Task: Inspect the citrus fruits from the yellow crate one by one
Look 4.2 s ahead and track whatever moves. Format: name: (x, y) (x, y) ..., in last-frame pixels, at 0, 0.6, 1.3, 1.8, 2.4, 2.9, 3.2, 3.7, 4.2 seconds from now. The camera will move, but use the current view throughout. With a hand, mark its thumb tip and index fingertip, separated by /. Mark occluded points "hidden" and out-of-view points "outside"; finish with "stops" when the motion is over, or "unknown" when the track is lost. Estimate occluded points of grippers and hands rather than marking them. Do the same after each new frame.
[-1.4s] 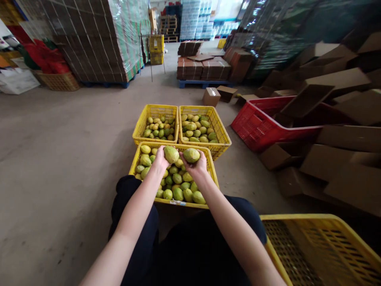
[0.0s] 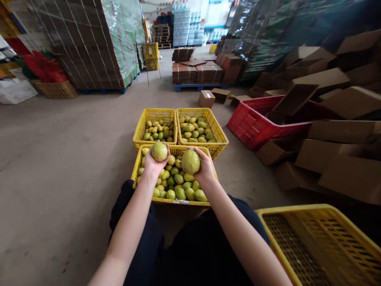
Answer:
yellow-green citrus fruit: (159, 151) (165, 154) (170, 145) (167, 154) (159, 145) (161, 142) (161, 141) (165, 161) (168, 156)
large pale green citrus fruit: (190, 161) (185, 157) (192, 147) (190, 150) (184, 142) (184, 141) (184, 144) (192, 157) (192, 151)
left hand: (157, 146)/(159, 138) (159, 149)/(167, 145) (166, 138)/(170, 130) (161, 136)/(163, 141) (154, 136)/(156, 137) (152, 136)/(163, 132) (157, 134)/(165, 131) (156, 161)/(173, 142) (154, 139)/(166, 134)
right hand: (193, 148)/(192, 148) (189, 149)/(186, 147) (198, 138)/(194, 139) (193, 135)/(185, 138) (186, 138)/(185, 137) (190, 136)/(183, 138) (189, 135)/(183, 137) (208, 154)/(180, 149) (201, 141)/(181, 141)

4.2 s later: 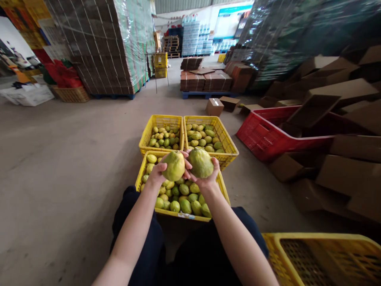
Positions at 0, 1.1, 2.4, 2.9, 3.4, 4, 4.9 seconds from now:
yellow-green citrus fruit: (174, 166) (172, 157) hidden hidden hidden hidden hidden
large pale green citrus fruit: (201, 163) (196, 158) (221, 157) (186, 202) hidden hidden hidden
large green citrus fruit: hidden hidden (216, 202) (216, 202) (216, 202) (209, 199) (247, 166)
left hand: (160, 147)/(173, 143) (168, 150)/(172, 142) (177, 161)/(179, 165) unknown
right hand: (211, 153)/(189, 152) (203, 148)/(199, 145) (230, 149)/(221, 144) (182, 192)/(185, 194) (217, 153)/(213, 154) (206, 200)/(205, 196) (257, 154)/(245, 153)

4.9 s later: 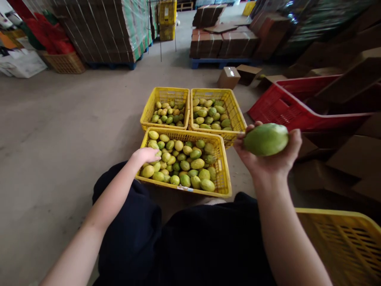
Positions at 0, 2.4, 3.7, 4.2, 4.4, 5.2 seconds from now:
large green citrus fruit: (266, 140) (253, 135) hidden (211, 125) (212, 123) (201, 126)
green citrus fruit: hidden hidden (196, 132) (182, 124) (178, 122) (174, 124)
left hand: (161, 158)/(159, 152) (201, 175)/(194, 173) (209, 141)/(203, 128) (179, 108)/(189, 115) (173, 106)/(182, 106) (165, 112)/(172, 104)
right hand: (282, 126)/(265, 125) (260, 120)/(248, 122) unknown

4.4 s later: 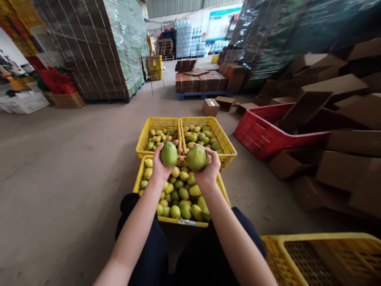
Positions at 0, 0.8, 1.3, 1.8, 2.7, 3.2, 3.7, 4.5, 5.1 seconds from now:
large green citrus fruit: (197, 158) (190, 160) (193, 160) (193, 160) (192, 158) (187, 159) (188, 159) (194, 160) (195, 157)
left hand: (164, 141)/(171, 140) (158, 145)/(163, 138) (163, 146)/(168, 142) (165, 146)/(170, 140) (165, 147)/(170, 143) (168, 155)/(169, 149) (166, 154)/(168, 148) (168, 154)/(175, 148) (166, 151)/(174, 146)
right hand: (206, 148)/(199, 146) (196, 150)/(192, 147) (199, 150)/(195, 144) (199, 150)/(196, 145) (199, 151)/(194, 146) (192, 155)/(191, 155) (194, 152)/(194, 155) (201, 156)/(195, 154) (201, 154)/(193, 151)

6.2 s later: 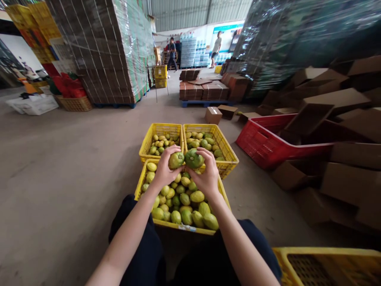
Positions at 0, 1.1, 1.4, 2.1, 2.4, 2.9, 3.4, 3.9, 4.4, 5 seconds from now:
large green citrus fruit: (194, 158) (198, 157) (194, 160) (194, 166) (196, 164) (198, 162) (185, 172) (170, 200) hidden hidden
green citrus fruit: (176, 160) (178, 155) (178, 158) (177, 164) (178, 162) (179, 161) (167, 162) (157, 160) (154, 161) (200, 213)
left hand: (186, 165)/(181, 152) (186, 166)/(174, 148) unknown
right hand: (189, 164)/(195, 153) (189, 166)/(204, 152) (200, 154)/(197, 154) (202, 155)/(195, 151) (208, 154)/(198, 150) (207, 152)/(201, 150) (190, 167)/(187, 165) (171, 188)/(171, 189) (184, 160)/(180, 158) (218, 162)/(218, 157)

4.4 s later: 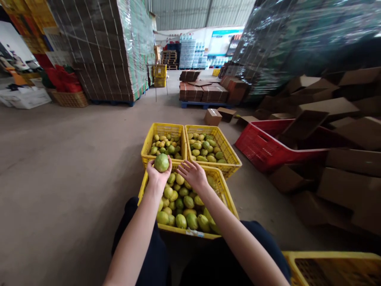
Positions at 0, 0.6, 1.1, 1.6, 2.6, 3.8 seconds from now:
green citrus fruit: (161, 163) (209, 219) (214, 165) hidden hidden hidden
left hand: (156, 159)/(158, 153) (208, 202)/(208, 200) (204, 145)/(208, 149) (175, 170)/(176, 171) unknown
right hand: (191, 162)/(188, 160) (228, 166)/(228, 161) (238, 166)/(237, 162) (244, 168)/(243, 164) (183, 187)/(187, 182) (185, 196)/(184, 187)

